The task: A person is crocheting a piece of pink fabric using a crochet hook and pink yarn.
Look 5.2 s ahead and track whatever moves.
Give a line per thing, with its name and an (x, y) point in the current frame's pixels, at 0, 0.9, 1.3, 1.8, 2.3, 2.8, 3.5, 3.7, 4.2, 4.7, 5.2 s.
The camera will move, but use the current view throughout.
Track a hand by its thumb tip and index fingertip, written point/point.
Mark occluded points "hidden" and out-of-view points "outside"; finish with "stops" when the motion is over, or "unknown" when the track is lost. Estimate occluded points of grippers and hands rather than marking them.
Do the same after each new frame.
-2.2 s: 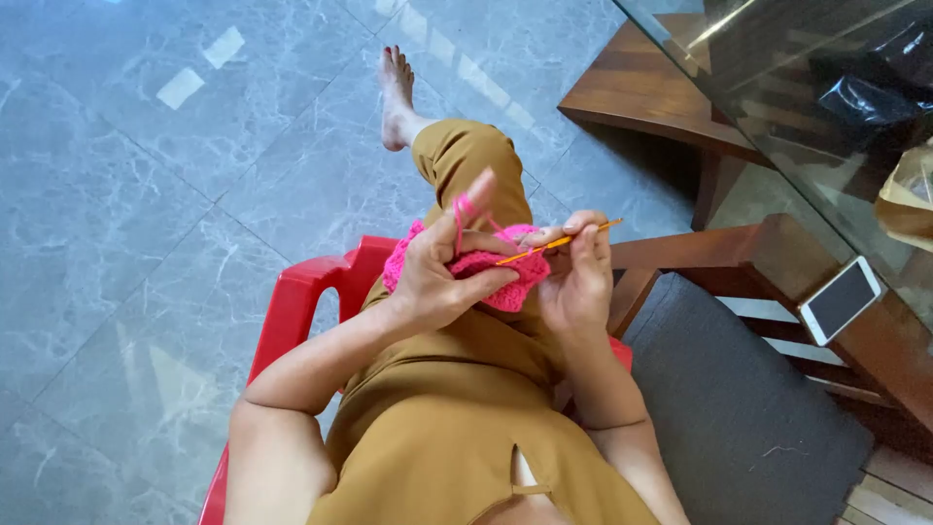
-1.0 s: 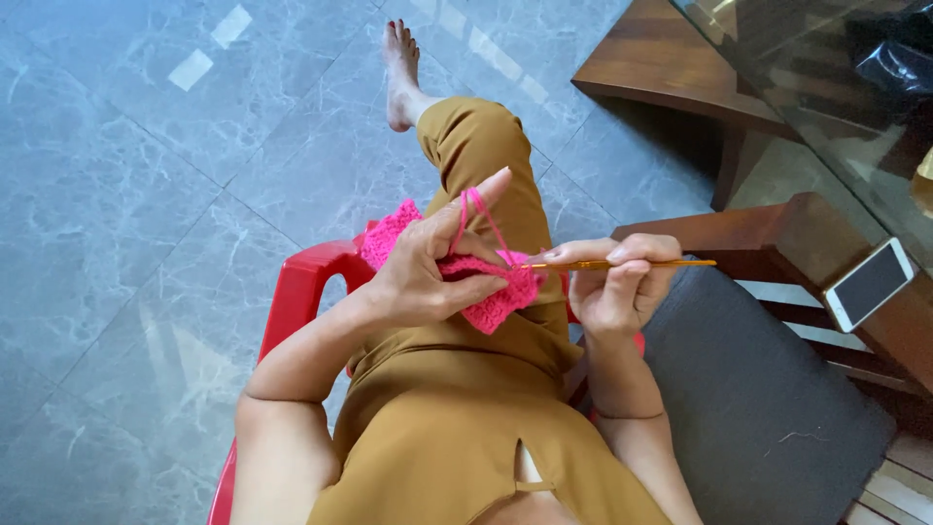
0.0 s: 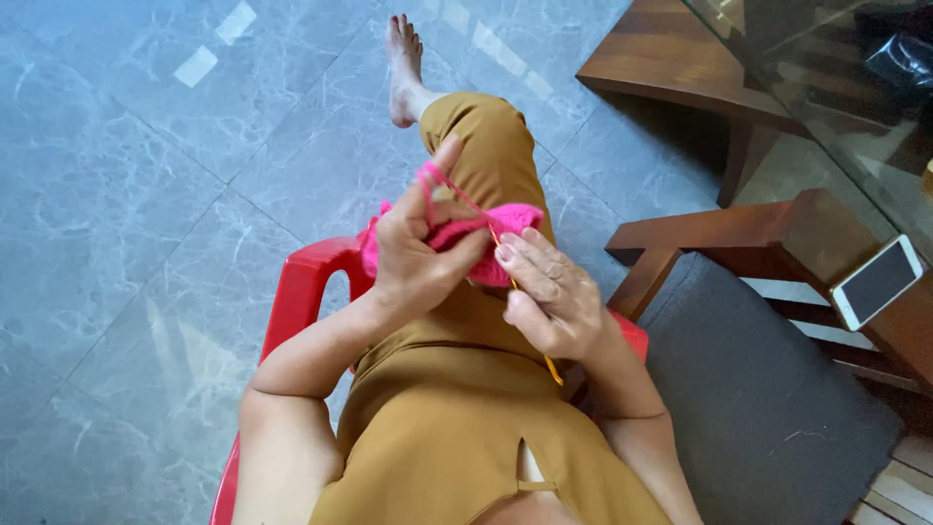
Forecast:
orange crochet hook: (522, 300) (579, 307) (572, 242) (538, 259) (530, 268) (596, 290) (594, 254) (566, 259) (566, 271) (534, 277) (584, 289)
pink crochet fabric with yarn: (459, 241) (461, 283) (474, 256) (484, 255) (469, 243) (488, 278) (497, 303) (498, 303) (482, 269) (479, 281) (479, 299)
left hand: (484, 228)/(449, 133) (473, 273)/(500, 191) (508, 254)/(519, 195) (510, 250)/(486, 157) (513, 260)/(481, 153) (489, 268)/(512, 178) (492, 282)/(519, 254) (510, 281)/(504, 237) (510, 258)/(476, 140) (495, 265)/(464, 131) (492, 288)/(489, 141)
right hand: (511, 283)/(525, 297) (575, 324)/(584, 295) (589, 247)/(586, 239) (542, 267)/(540, 267) (524, 273)/(527, 272) (592, 296)/(599, 276) (609, 255)/(594, 242) (590, 263)/(579, 247) (569, 286)/(575, 272) (536, 289)/(540, 294) (581, 294)/(582, 284)

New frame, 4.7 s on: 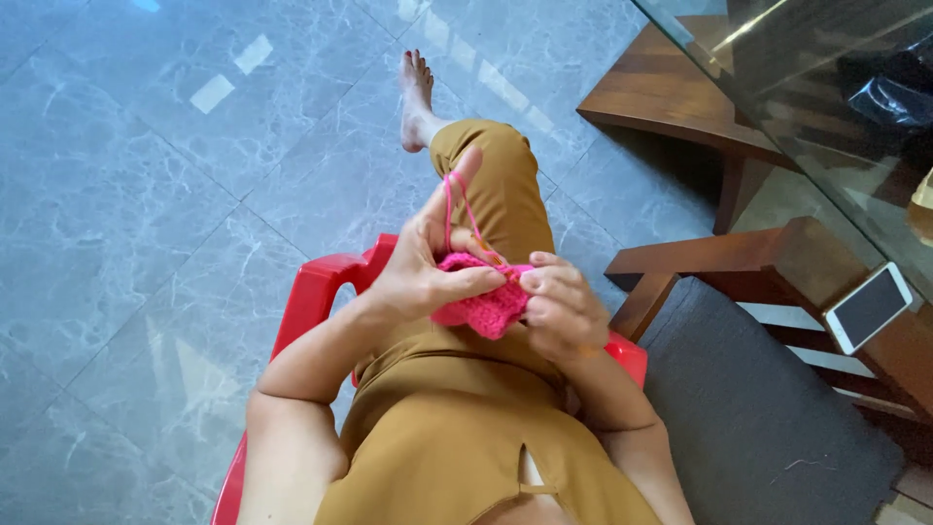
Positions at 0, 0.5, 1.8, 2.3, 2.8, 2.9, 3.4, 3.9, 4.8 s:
orange crochet hook: (534, 292) (582, 304) (585, 288) (561, 249) (554, 254) (554, 255) (535, 280) (571, 300) (597, 304)
pink crochet fabric with yarn: (481, 295) (480, 311) (487, 322) (485, 269) (479, 265) (479, 265) (485, 288) (483, 296) (459, 304)
left hand: (497, 278)/(470, 154) (493, 300)/(493, 163) (490, 306)/(525, 217) (514, 283)/(499, 179) (507, 268)/(501, 180) (506, 270)/(500, 181) (501, 265)/(489, 162) (487, 273)/(495, 174) (477, 315)/(519, 247)
right hand: (535, 304)/(539, 308) (578, 308)/(580, 299) (602, 293)/(593, 282) (584, 255)/(576, 244) (568, 268)/(565, 254) (569, 270)/(566, 256) (537, 287)/(537, 287) (575, 295)/(573, 300) (606, 304)/(606, 301)

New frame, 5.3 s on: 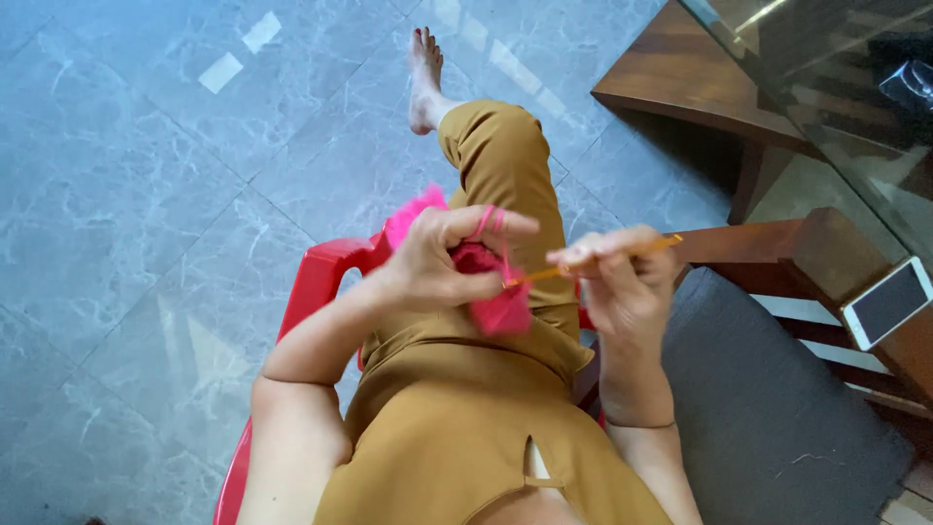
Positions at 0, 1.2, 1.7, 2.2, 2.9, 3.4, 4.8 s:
orange crochet hook: (592, 262) (552, 263) (592, 232) (604, 236) (569, 287) (576, 301) (552, 279)
pink crochet fabric with yarn: (469, 268) (482, 250) (495, 259) (502, 276) (466, 240) (492, 278) (492, 278)
left hand: (501, 281)/(528, 226) (529, 258)/(508, 168) (512, 251)/(526, 177) (509, 269)/(529, 190) (508, 242)/(510, 184) (505, 267)/(518, 172) (508, 264)/(507, 157)
right hand: (614, 256)/(600, 251) (547, 262)/(549, 264) (626, 226)/(610, 218) (633, 231)/(615, 223) (562, 289)/(565, 280) (573, 314)/(591, 292) (554, 285)/(561, 289)

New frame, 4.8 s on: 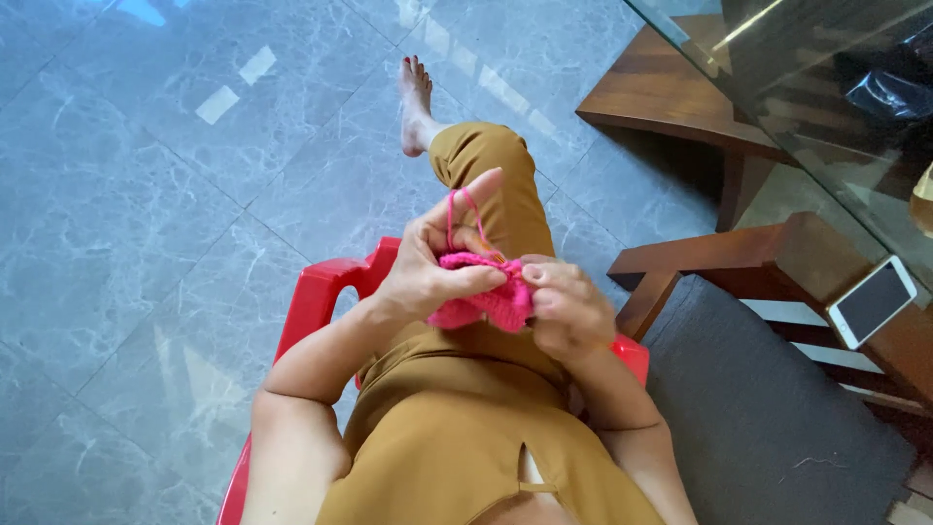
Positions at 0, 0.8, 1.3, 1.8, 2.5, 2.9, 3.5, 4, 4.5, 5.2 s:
orange crochet hook: (539, 292) (592, 280) (557, 278) (528, 288) (565, 315) (578, 323) (587, 285) (556, 261) (528, 283) (583, 306)
pink crochet fabric with yarn: (481, 293) (489, 322) (500, 294) (481, 298) (486, 300) (489, 315) (491, 346) (508, 295) (457, 267) (482, 300)
left hand: (496, 279)/(492, 177) (485, 294)/(519, 242) (506, 287)/(505, 218) (501, 273)/(498, 187) (482, 273)/(499, 235) (478, 283)/(483, 284) (484, 311)/(498, 297) (515, 281)/(478, 167) (504, 272)/(469, 175) (488, 280)/(481, 167)
right hand: (541, 298)/(548, 301) (611, 278)/(602, 264) (568, 291)/(569, 278) (531, 300)/(534, 301) (576, 311)/(573, 308) (580, 318)/(581, 314) (603, 279)/(593, 276) (572, 274)/(572, 262) (529, 288)/(524, 291) (579, 305)/(582, 303)

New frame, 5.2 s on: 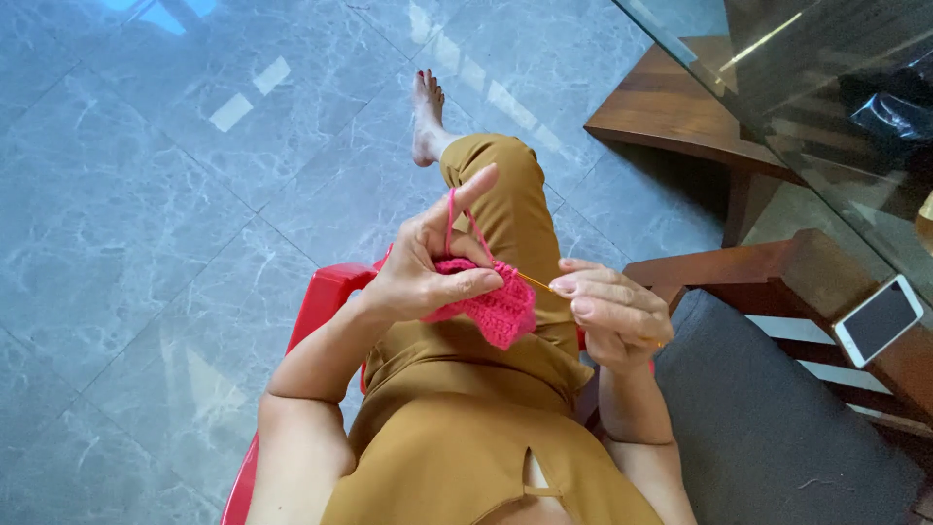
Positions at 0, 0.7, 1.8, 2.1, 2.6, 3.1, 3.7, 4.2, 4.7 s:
orange crochet hook: (586, 306) (600, 317) (559, 264) (549, 278) (587, 258) (597, 252) (583, 279) (566, 256) (625, 265)
pink crochet fabric with yarn: (487, 299) (474, 330) (499, 277) (484, 272) (508, 288) (507, 294) (475, 256) (512, 270) (535, 263)
left hand: (493, 279)/(487, 170) (485, 322)/(531, 248) (522, 278)/(463, 179) (527, 285)/(451, 184) (509, 278)/(514, 194) (512, 288)/(532, 223) (502, 249)/(442, 169) (503, 255)/(465, 178) (481, 210)/(462, 213)
right hand: (582, 305)/(585, 303) (609, 319)/(603, 313) (564, 270)/(562, 257) (545, 283)/(550, 283) (622, 254)/(606, 248) (619, 242)/(600, 242) (589, 291)/(585, 272) (582, 263)/(571, 249) (624, 267)/(627, 257)

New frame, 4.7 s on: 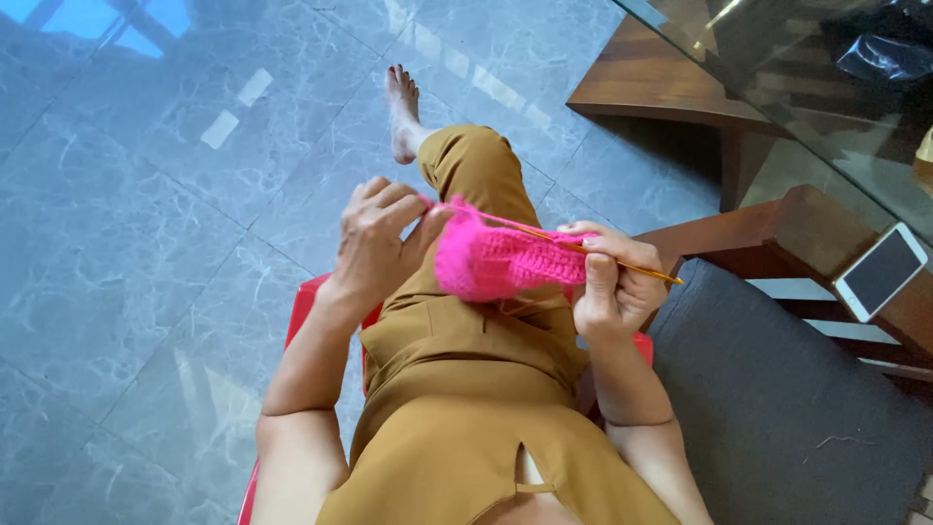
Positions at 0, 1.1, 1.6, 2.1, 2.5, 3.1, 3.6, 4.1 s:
orange crochet hook: (595, 252) (612, 277) (586, 298) (570, 313) (564, 340) (575, 338) (560, 322) (544, 317)
pink crochet fabric with yarn: (504, 258) (519, 260) (520, 280) (494, 288) (493, 313) (497, 308) (487, 346) (472, 351)
left hand: (447, 210)/(428, 214) (242, 179)/(274, 210) (496, 255)/(499, 230) (451, 288)/(418, 222) (472, 330)/(456, 318) (505, 396)/(500, 287) (513, 313)/(483, 247) (509, 314)/(494, 217)
right hand: (594, 255)/(597, 244) (605, 277)/(615, 263) (581, 296)/(594, 290) (566, 314)/(578, 305) (565, 341)/(575, 333) (576, 340)/(586, 331) (548, 322)/(557, 307) (541, 330)/(549, 324)

